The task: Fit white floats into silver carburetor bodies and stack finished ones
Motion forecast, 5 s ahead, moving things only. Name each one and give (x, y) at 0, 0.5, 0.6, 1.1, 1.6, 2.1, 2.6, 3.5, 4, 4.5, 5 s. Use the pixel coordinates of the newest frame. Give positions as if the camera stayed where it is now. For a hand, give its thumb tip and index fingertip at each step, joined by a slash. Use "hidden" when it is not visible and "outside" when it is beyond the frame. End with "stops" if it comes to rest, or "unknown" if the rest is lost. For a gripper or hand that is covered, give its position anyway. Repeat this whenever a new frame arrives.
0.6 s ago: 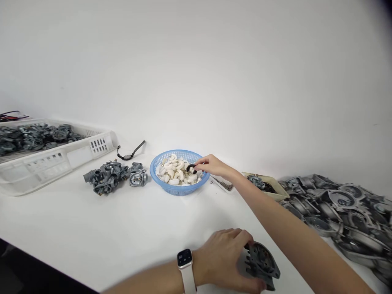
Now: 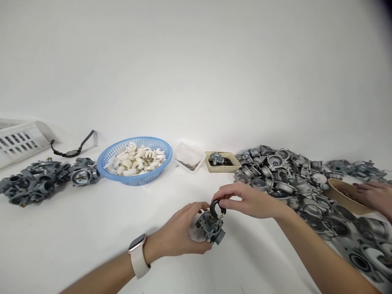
black float: (216, 207) (212, 217) (212, 217) (208, 221) stops
left hand: (210, 247)/(211, 209) (206, 239)/(212, 203) (205, 236)/(210, 202) (202, 239)/(204, 196) (198, 241)/(206, 206) (198, 243)/(207, 208) (209, 244)/(207, 209) (202, 229)/(209, 214) (203, 229)/(209, 214) (203, 235)/(208, 209) (205, 236)/(209, 214)
right hand: (220, 201)/(212, 204) (214, 210)/(204, 215) (213, 210)/(202, 215) (218, 193)/(206, 193) (191, 165)/(192, 164) (185, 167)/(187, 164) (191, 165)/(190, 166) (212, 211)/(211, 209) (213, 206)/(210, 211) (213, 205)/(209, 212) (221, 230)/(214, 215)

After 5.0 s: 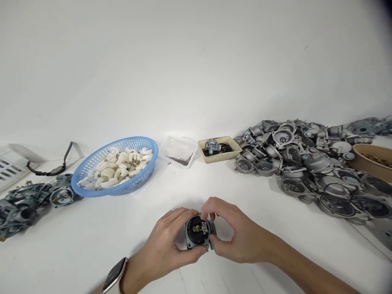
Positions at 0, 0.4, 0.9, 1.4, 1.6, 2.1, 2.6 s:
left hand: (200, 247)/(202, 220) (200, 246)/(203, 221) (201, 247)/(202, 220) (192, 238)/(193, 210) (191, 236)/(193, 214) (194, 246)/(200, 226) (173, 218)/(180, 201)
right hand: (217, 238)/(206, 223) (214, 238)/(203, 224) (213, 236)/(202, 225) (207, 254)/(195, 223) (206, 256)/(202, 223) (215, 236)/(208, 228) (200, 263)/(198, 224)

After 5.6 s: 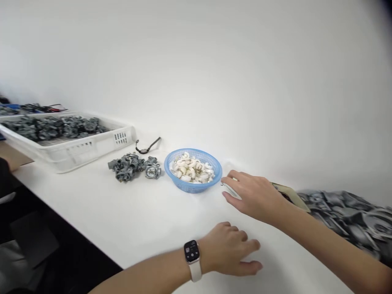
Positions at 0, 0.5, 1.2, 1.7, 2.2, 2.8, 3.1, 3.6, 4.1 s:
silver carburetor body: (153, 171) (148, 164) (209, 213) (265, 262) (266, 264) (260, 258) (258, 256) (252, 253) (248, 251)
right hand: (228, 191)/(227, 186) (148, 175)/(148, 167) (222, 215)/(204, 208) (285, 280)/(260, 256) (261, 241)/(246, 214) (196, 170)/(197, 163) (199, 165)/(200, 159) (191, 165)/(194, 163) (191, 159)/(192, 153)

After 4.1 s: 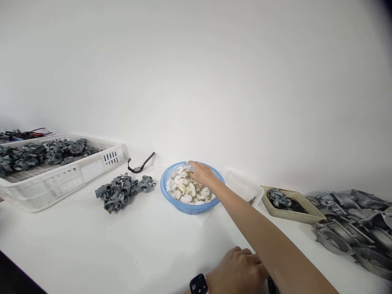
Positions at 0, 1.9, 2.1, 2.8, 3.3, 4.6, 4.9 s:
silver carburetor body: (271, 286) outside outside outside outside outside outside
yellow float: hidden hidden hidden (301, 276) (298, 284) (306, 288) (294, 281)
left hand: (268, 290)/(265, 283) outside/(274, 280) outside/(280, 286) outside/(285, 261) outside/(292, 260) outside outside/(308, 287)

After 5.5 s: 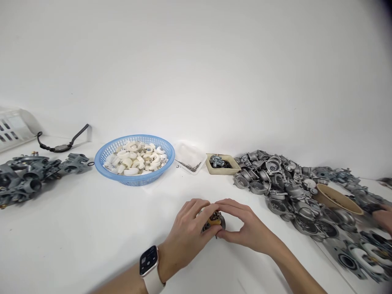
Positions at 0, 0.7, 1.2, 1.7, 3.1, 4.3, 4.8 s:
left hand: (216, 223)/(219, 208) (216, 229)/(213, 214) (213, 225)/(216, 216) (212, 224)/(215, 214) (212, 226)/(216, 211) (211, 231)/(211, 209) (205, 211)/(202, 205)
right hand: (218, 231)/(210, 209) (197, 163)/(196, 162) (187, 168)/(189, 165) (193, 170)/(193, 169) (221, 209)/(218, 210) (224, 225)/(217, 209) (215, 237)/(212, 220)

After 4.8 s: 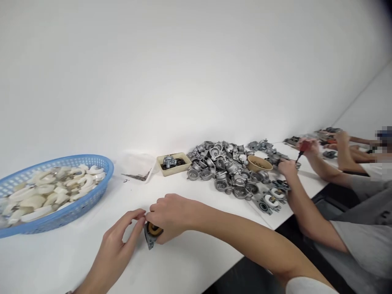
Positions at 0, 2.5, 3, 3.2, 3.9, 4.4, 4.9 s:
silver carburetor body: outside outside outside outside (133, 199) (146, 220) (153, 223)
left hand: (142, 219)/(144, 213) (140, 224)/(144, 209) (139, 217)/(141, 207) (137, 219)/(140, 207) (109, 200)/(122, 193) (146, 233)/(147, 207) (148, 241)/(150, 206)
right hand: (158, 239)/(157, 224) (26, 223)/(29, 209) outside outside (123, 223)/(126, 187) (148, 236)/(145, 206) (163, 241)/(153, 203)

